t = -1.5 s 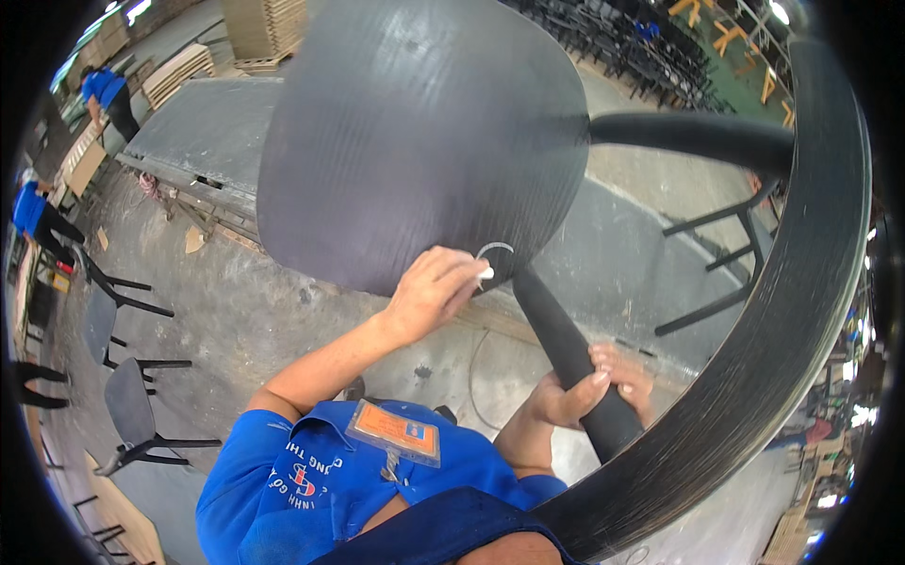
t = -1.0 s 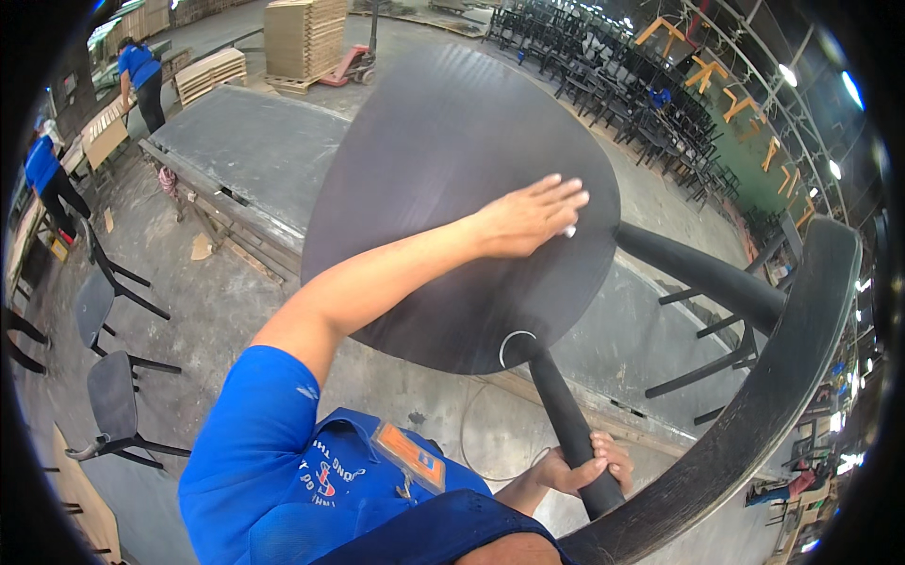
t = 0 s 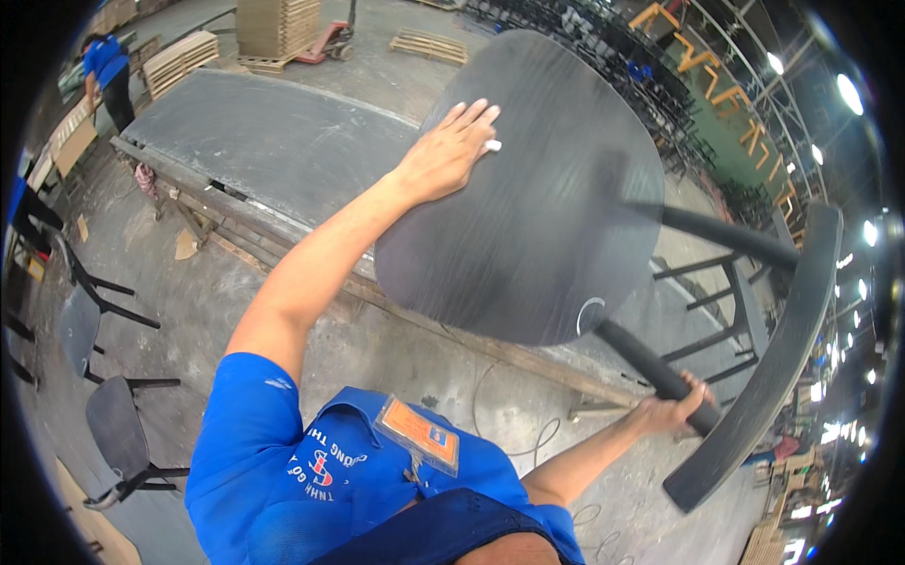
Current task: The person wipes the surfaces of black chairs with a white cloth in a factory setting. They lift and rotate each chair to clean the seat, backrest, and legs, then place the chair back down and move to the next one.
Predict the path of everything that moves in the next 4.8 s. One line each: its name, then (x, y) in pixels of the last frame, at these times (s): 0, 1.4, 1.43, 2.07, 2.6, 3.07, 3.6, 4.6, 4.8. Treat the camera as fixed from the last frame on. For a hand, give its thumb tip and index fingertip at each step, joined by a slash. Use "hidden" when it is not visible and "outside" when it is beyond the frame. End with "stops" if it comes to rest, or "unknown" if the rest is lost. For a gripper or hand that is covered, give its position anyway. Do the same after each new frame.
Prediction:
black wooden chair: (523, 198) (519, 207) (515, 208) (585, 279) (578, 286) (571, 281) (575, 273) (585, 265) (571, 278)
white chalk stick: (492, 145) (308, 219) (314, 211) (414, 329) (420, 374) (407, 368) (410, 362) (457, 309) (664, 267)
left hand: (483, 149)/(496, 123) (310, 226)/(312, 209) (317, 223)/(320, 205) (413, 332)/(430, 322) (421, 375)/(437, 363) (412, 369)/(421, 355) (416, 366)/(425, 350) (445, 305)/(456, 291) (629, 254)/(660, 248)
right hand: (699, 386)/(705, 393) (684, 359)/(697, 370) (684, 363)/(697, 374) (687, 468)/(718, 495) (768, 390)/(817, 401) unknown

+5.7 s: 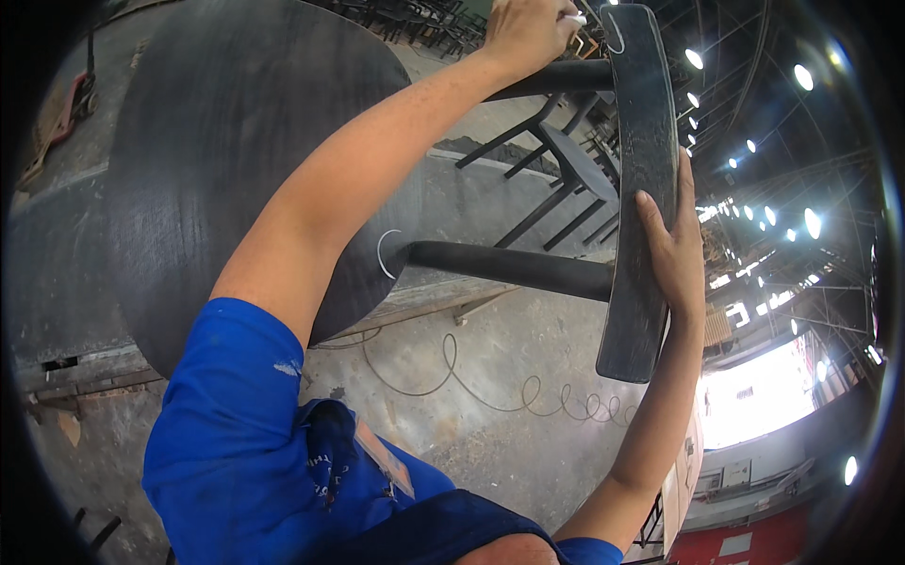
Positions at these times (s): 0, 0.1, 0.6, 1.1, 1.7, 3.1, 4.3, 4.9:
black wooden chair: (254, 162) (256, 165) (255, 153) (257, 187) (206, 177) (249, 173) (299, 46) (285, 44)
white chalk stick: (575, 18) (598, 29) (618, 122) (274, 20) (98, 299) hidden (142, 187) (244, 95)
left hand: (584, 22)/(576, 15) (597, 33)/(596, 20) (609, 123)/(622, 107) (247, 24)/outside (100, 304)/(105, 273) (152, 296)/(150, 281) (144, 187)/(136, 183) (239, 96)/(239, 90)
right hand: (645, 192)/(683, 151) (650, 184)/(684, 145) (661, 180)/(684, 144) (620, 124)/(640, 94) (607, 345)/(664, 317) (550, 291)/(546, 237) (375, 137)/(382, 136) (368, 136)/(373, 130)

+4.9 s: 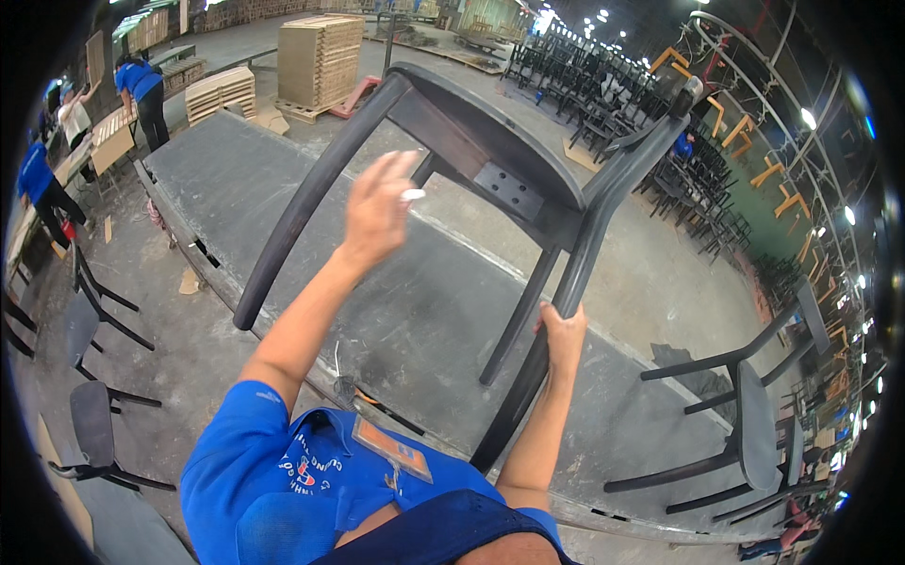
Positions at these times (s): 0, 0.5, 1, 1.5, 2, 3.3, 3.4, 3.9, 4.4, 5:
black wooden chair: (498, 158) (476, 163) (478, 157) (471, 159) (461, 154) (510, 207) (514, 213) (456, 146) (422, 156) (337, 204)
white chalk stick: (413, 195) (295, 130) (263, 235) (259, 300) (256, 287) (235, 236) (233, 233) (215, 260) (320, 350) (316, 407)
left hand: (409, 193)/(409, 187) (302, 139)/(292, 132) (262, 241)/(256, 235) (254, 298)/(267, 307) (252, 284)/(264, 296) (228, 233)/(236, 240) (227, 234)/(236, 239) (211, 263)/(218, 265) (315, 351)/(330, 353) (313, 408)/(333, 417)
right hand: (545, 303)/(554, 300) (535, 317)/(546, 310) (550, 297)/(557, 299) (545, 318)/(555, 320) (526, 362)/(535, 362) (485, 388)/(497, 380) (474, 404)/(485, 395) (445, 418)/(453, 407) (415, 424)/(422, 425) (441, 388)/(441, 370)

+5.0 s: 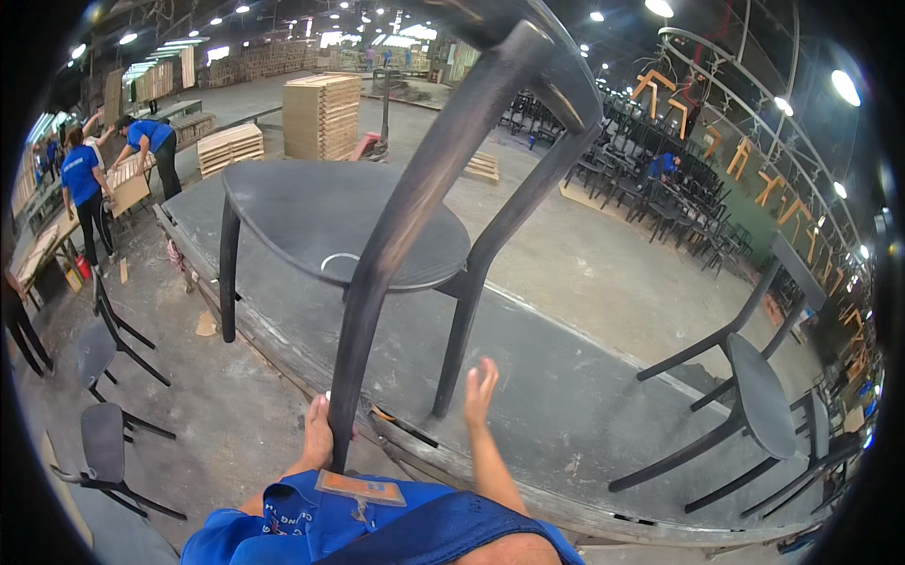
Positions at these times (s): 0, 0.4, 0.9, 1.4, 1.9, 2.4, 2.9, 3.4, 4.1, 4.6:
black wooden chair: (346, 219) (393, 207) (557, 214) (550, 222) (545, 221) (554, 216) (562, 215) (554, 222) (551, 215) (546, 201)
white chalk stick: (327, 395) (360, 331) (410, 243) (409, 274) (419, 282) (410, 273) (357, 333) (313, 308) (334, 277) (352, 278)
left hand: (324, 395)/(342, 406) (309, 364)/(327, 377) (405, 240)/(417, 256) (408, 276)/(407, 267) (414, 286)/(413, 276) (407, 275)/(406, 268) (352, 335)/(351, 329) (315, 311)/(318, 302) (334, 280)/(328, 275) (352, 281)/(348, 273)
right hand: (443, 382)/(443, 369) (497, 349)/(482, 359) (566, 388)/(599, 394) (542, 399)/(590, 403) (527, 395)/(579, 396) (526, 383)/(561, 378) (533, 354)/(561, 352) (506, 381)/(551, 372) (519, 374)/(553, 367) (542, 350)/(568, 348)

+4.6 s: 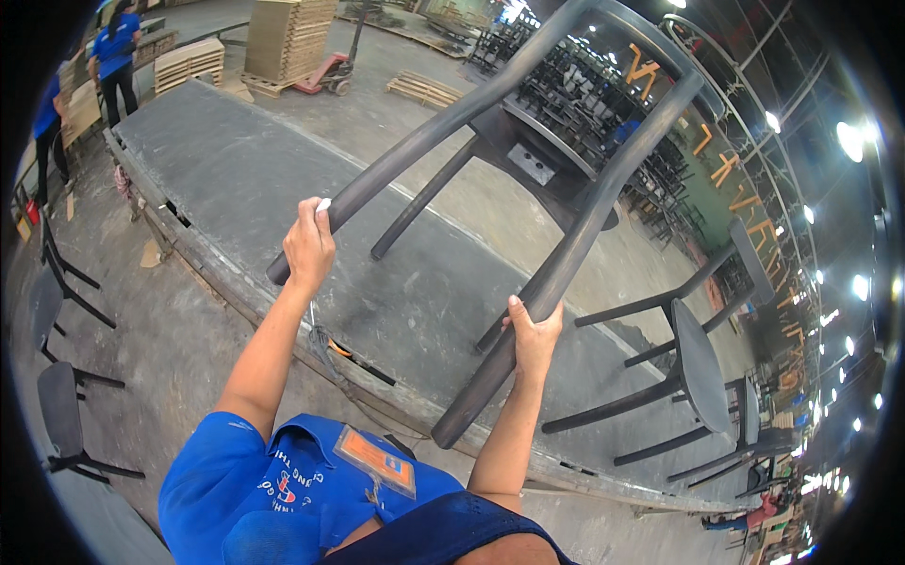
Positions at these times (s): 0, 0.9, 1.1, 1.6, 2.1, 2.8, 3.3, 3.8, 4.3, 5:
black wooden chair: (537, 153) (514, 140) (526, 155) (520, 158) (522, 161) (538, 164) (538, 165) (544, 177) (537, 178) (532, 180)
white chalk stick: (322, 205) (350, 222) (370, 238) (516, 219) (506, 229) (420, 361) (443, 371) (298, 290) (285, 187) (299, 195)
left hand: (322, 208)/(318, 199) (349, 222)/(347, 214) (371, 236)/(370, 230) (508, 220)/(510, 212) (498, 233)/(498, 223) (413, 362)/(425, 371) (438, 373)/(451, 386) (300, 299)/(298, 292) (288, 191)/(281, 189) (300, 199)/(297, 192)
right hand: (513, 294)/(536, 295) (524, 303)/(541, 302) (509, 319)/(529, 316) (485, 333)/(518, 330) (476, 326)/(506, 318) (481, 302)/(514, 293) (499, 286)/(524, 277) (503, 289)/(528, 280) (542, 263)/(552, 265) (477, 408)/(489, 387)

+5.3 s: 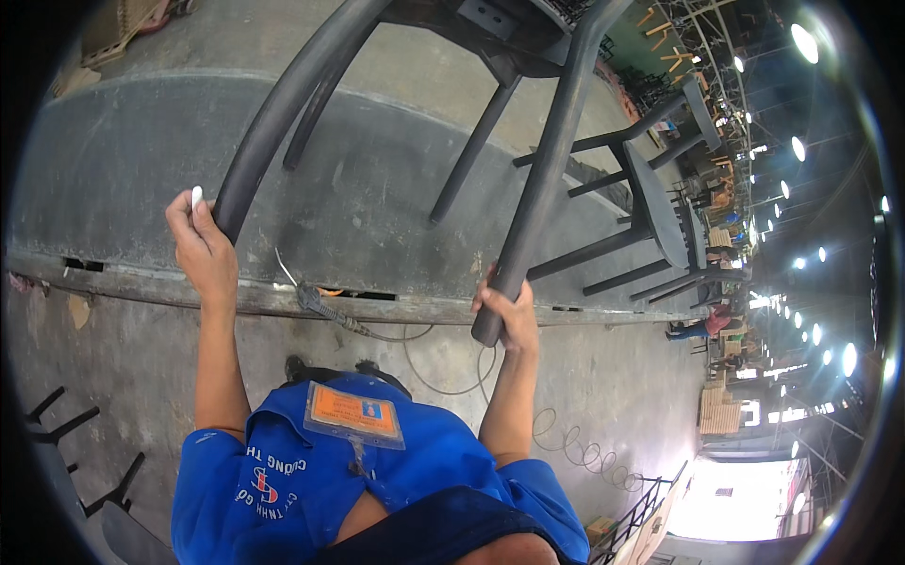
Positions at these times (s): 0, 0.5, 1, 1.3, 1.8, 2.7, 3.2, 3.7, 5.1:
black wooden chair: (481, 21) (508, 17) (517, 14) (514, 19) (489, 37) (407, 39) (535, 97) (591, 91) (593, 84)
white chalk stick: (197, 198) (198, 174) (163, 192) (167, 249) (357, 351) hidden hidden (280, 240) (430, 175)
left hand: (198, 202)/(192, 193) (201, 181)/(195, 172) (165, 199)/(158, 192) (171, 252)/(158, 248) (353, 357)/(363, 351) (266, 323)/(264, 319) (252, 310)/(253, 306) (286, 247)/(282, 246) (422, 184)/(427, 177)
right hand: (480, 293)/(489, 269) (505, 296)/(491, 267) (483, 257)/(479, 233) (460, 283)/(460, 258) (413, 365)/(398, 307) (497, 150)/(457, 157) (608, 236)/(570, 235) (635, 205)/(631, 213) (740, 340)/(725, 381)

